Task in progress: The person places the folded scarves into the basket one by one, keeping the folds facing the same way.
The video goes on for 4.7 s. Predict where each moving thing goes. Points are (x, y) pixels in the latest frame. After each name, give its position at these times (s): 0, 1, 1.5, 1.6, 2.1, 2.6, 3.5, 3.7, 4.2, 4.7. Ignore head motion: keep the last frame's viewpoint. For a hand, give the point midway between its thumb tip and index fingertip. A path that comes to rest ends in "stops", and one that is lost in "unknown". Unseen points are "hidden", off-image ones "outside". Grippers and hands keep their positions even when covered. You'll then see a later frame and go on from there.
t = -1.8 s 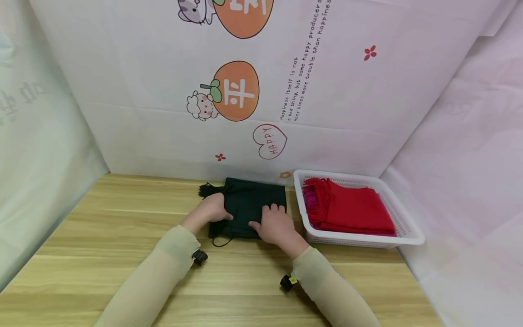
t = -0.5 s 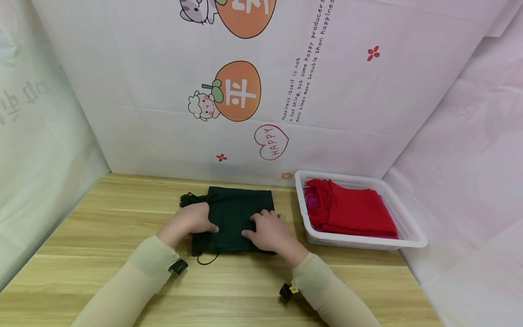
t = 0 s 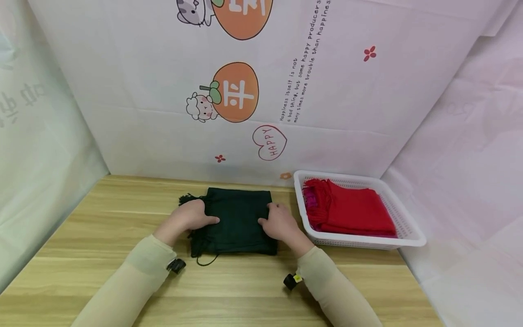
left hand: (216, 222) (221, 208) (220, 217) (224, 217) (222, 210) (223, 209) (223, 205) (223, 204) (223, 203) (223, 200)
right hand: (269, 212) (271, 211) (268, 211) (268, 211) (268, 211) (266, 211) (263, 208) (263, 208) (263, 206) (264, 202)

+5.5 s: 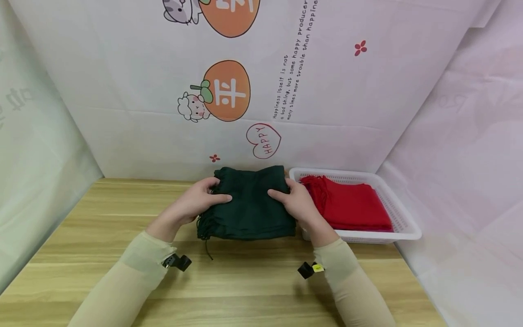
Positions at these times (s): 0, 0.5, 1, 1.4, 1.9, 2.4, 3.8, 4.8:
folded dark green scarf: (248, 203) (270, 195) (293, 191) (307, 189) (323, 190) (337, 189) (344, 198) (342, 198)
left hand: (232, 190) (253, 181) (274, 176) (288, 174) (303, 175) (316, 177) (324, 186) (338, 198)
right hand: (276, 188) (296, 180) (319, 178) (333, 175) (348, 177) (364, 176) (375, 186) (351, 188)

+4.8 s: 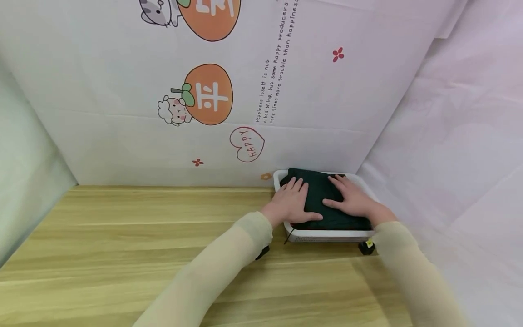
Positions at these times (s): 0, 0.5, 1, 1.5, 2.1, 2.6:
left hand: (321, 198) (319, 206) stops
right hand: (333, 189) (327, 197) unknown

